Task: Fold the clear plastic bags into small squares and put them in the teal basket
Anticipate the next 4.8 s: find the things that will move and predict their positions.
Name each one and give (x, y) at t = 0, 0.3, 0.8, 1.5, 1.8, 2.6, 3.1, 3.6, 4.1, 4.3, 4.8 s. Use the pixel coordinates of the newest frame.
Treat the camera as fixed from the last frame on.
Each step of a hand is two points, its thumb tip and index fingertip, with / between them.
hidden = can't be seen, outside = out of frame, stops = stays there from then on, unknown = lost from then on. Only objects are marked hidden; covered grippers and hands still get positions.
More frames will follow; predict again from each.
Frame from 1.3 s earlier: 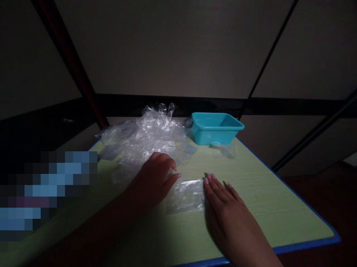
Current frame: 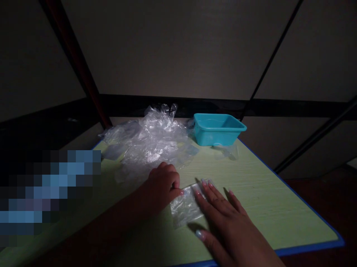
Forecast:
folded clear plastic bag: (192, 202) (194, 200) (198, 196) stops
left hand: (181, 191)/(176, 191) (183, 184)/(181, 182) (194, 205)/(201, 182) (190, 210)/(195, 178) (191, 210)/(195, 177) (223, 245)/(221, 189) (218, 256)/(212, 194) (198, 261)/(211, 204) (197, 246)/(204, 195) (213, 254)/(216, 193) (211, 264)/(211, 201)
right hand: (203, 228)/(194, 192) (194, 259)/(186, 207) (198, 264)/(193, 201) (187, 214)/(187, 183) (192, 207)/(194, 181) (209, 203)/(206, 181) stops

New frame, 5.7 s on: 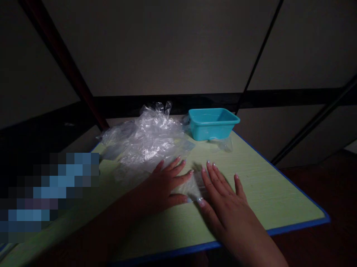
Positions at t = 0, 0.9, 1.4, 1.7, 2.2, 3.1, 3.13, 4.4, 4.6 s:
left hand: (189, 201)/(193, 174) (189, 209)/(192, 172) (184, 206)/(190, 173) (187, 208)/(190, 170) unknown
right hand: (200, 201)/(199, 172) (200, 211)/(206, 180) (182, 200)/(186, 175) (190, 189)/(191, 171) (202, 183)/(202, 167) (195, 207)/(196, 179) (197, 206)/(197, 179) (200, 189)/(200, 170) (206, 187)/(205, 169)

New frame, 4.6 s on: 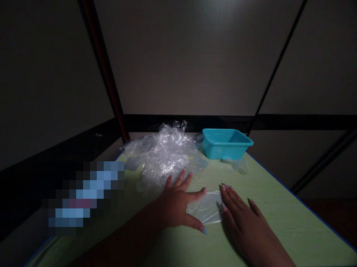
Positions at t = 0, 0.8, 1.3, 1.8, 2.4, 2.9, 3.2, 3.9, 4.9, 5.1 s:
folded clear plastic bag: (208, 208) (209, 207) (209, 207) (208, 206) (208, 207) (212, 207) (213, 207) stops
right hand: (223, 209)/(220, 190) (202, 240)/(201, 205) (224, 220)/(222, 196) (210, 223)/(205, 196) (219, 208)/(218, 189) (275, 196)/(256, 180) (289, 198)/(264, 182) (284, 199)/(264, 189) (237, 213)/(224, 202) (242, 212)/(228, 201)

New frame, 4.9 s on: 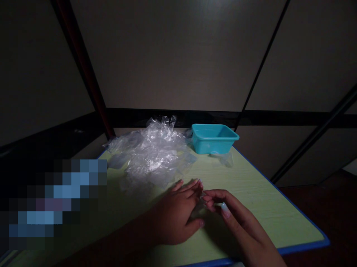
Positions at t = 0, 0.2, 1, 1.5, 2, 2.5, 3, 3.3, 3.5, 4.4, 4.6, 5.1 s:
folded clear plastic bag: (200, 202) (200, 201) (203, 203) (208, 200) (206, 203) stops
left hand: (201, 224)/(208, 192) (196, 210)/(209, 191) (197, 204)/(208, 196) (193, 189)/(196, 179) (195, 204)/(199, 185) (192, 203)/(202, 186) (192, 204)/(203, 187) (192, 204)/(203, 188) (191, 206)/(206, 190) (196, 218)/(201, 218) (195, 215)/(203, 216) (197, 210)/(205, 210)
right hand: (219, 206)/(207, 195) (224, 204)/(211, 194) (219, 202)/(218, 206) (229, 194)/(226, 196) (224, 192)/(223, 185) (221, 229)/(212, 224) (216, 230)/(207, 221) (216, 227)/(207, 218) (215, 226)/(206, 215) (218, 219)/(207, 206) (218, 221)/(208, 211) (222, 207)/(216, 201)

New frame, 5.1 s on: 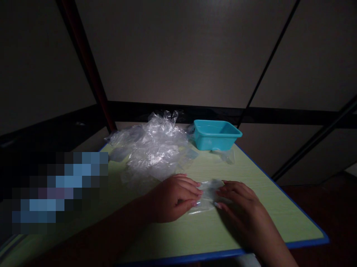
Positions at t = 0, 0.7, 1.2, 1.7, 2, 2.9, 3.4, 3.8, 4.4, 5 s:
left hand: (197, 203)/(206, 204) (200, 220)/(211, 211) (198, 215)/(211, 212) (198, 218)/(208, 214) (198, 218)/(208, 209) (198, 210)/(205, 181) (201, 230)/(213, 197) (206, 237)/(216, 201) (202, 232)/(215, 202) (201, 234)/(214, 203)
right hand: (222, 202)/(217, 196) (219, 198)/(215, 201) (225, 210)/(218, 205) (224, 217)/(213, 210) (223, 216)/(212, 204) (203, 216)/(203, 186) (211, 221)/(208, 190) (219, 208)/(215, 184) (244, 190)/(237, 177) (256, 186)/(248, 179)

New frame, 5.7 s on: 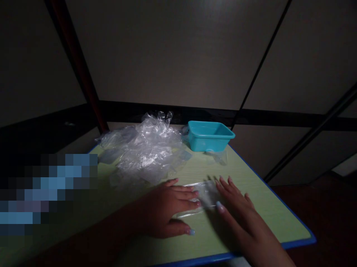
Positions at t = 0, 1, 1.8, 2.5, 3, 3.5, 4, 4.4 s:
right hand: (219, 209)/(215, 185) (259, 186)/(249, 178) (257, 191)/(245, 181) (242, 187)/(228, 176) (235, 192)/(223, 179) (210, 200)/(208, 182) (206, 211)/(203, 189) (206, 214)/(206, 188)

